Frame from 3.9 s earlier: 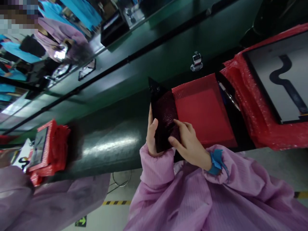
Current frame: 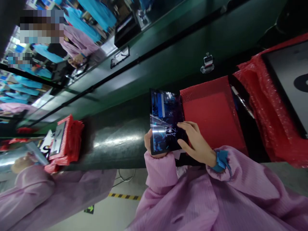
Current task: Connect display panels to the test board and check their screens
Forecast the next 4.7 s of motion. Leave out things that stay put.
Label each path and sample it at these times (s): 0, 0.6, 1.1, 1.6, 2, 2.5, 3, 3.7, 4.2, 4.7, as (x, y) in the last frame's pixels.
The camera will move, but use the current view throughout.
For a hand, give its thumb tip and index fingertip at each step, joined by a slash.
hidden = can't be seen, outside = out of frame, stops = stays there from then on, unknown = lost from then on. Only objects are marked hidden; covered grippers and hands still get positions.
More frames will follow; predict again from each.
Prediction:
display panel with black flex cable: hidden (170, 121) (181, 126) (185, 117) (195, 115) (205, 117) (204, 118) (204, 118) (204, 119) (204, 114)
red bubble wrap sleeve: (212, 116) (212, 116) (212, 116) (212, 116) (212, 116) (212, 116) (212, 116) (212, 116) (208, 121) (209, 117)
orange test board ribbon cable: hidden hidden (166, 102) (166, 102) (166, 102) (174, 108) (180, 113) (181, 115) (170, 101) (170, 101)
right hand: (178, 142)/(175, 127) (170, 166)/(165, 135) (179, 165)/(173, 118) (184, 160)/(185, 118) (197, 152)/(204, 117) (225, 130)/(220, 117) (188, 116)/(187, 118) (186, 117)/(189, 119) (206, 86)/(204, 84) (218, 72)/(211, 76)

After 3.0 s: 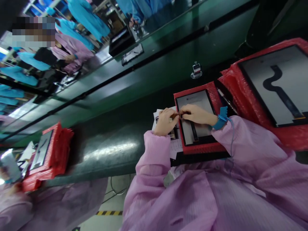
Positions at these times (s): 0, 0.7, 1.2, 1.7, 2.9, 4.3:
display panel with black flex cable: (196, 117) (196, 117) (197, 119) (196, 114) (129, 140) (127, 137)
red bubble wrap sleeve: (199, 118) (199, 118) (200, 120) (200, 115) (132, 141) (129, 135)
display panel with black flex cable: (278, 85) (278, 85) (278, 85) (278, 85) (278, 85) (203, 119)
red bubble wrap sleeve: (277, 89) (277, 89) (277, 89) (277, 89) (297, 93) (205, 120)
orange test board ribbon cable: (174, 115) (175, 116) (165, 104) stops
left hand: (177, 117)/(177, 119) (177, 116)/(177, 121) (173, 118)/(158, 104) (196, 136)/(174, 119) (127, 143)/(122, 143) (188, 136)/(185, 130)
right hand: (182, 116)/(181, 119) (180, 117)/(183, 119) (196, 89)/(194, 87) (204, 77)/(199, 80) (272, 131)/(279, 131) (226, 137)/(229, 125)

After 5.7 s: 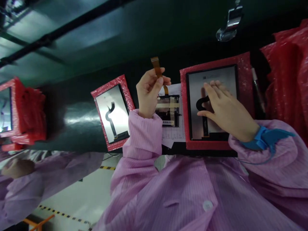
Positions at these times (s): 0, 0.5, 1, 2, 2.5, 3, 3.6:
orange test board ribbon cable: (158, 72) (172, 82) (183, 97) (186, 100) (187, 101) (188, 101) (175, 92)
left hand: (163, 76)/(164, 72) (171, 83)/(175, 89) (184, 94)/(180, 103) (187, 100)/(183, 108) (191, 102)/(185, 107) (192, 95)/(185, 100) (196, 142)/(198, 130)
right hand: (197, 111)/(200, 83) (195, 106)/(201, 75) (195, 100)/(194, 110) (192, 104)/(189, 109) (190, 106)/(189, 109) (190, 103)/(188, 106) (234, 127)/(237, 115)

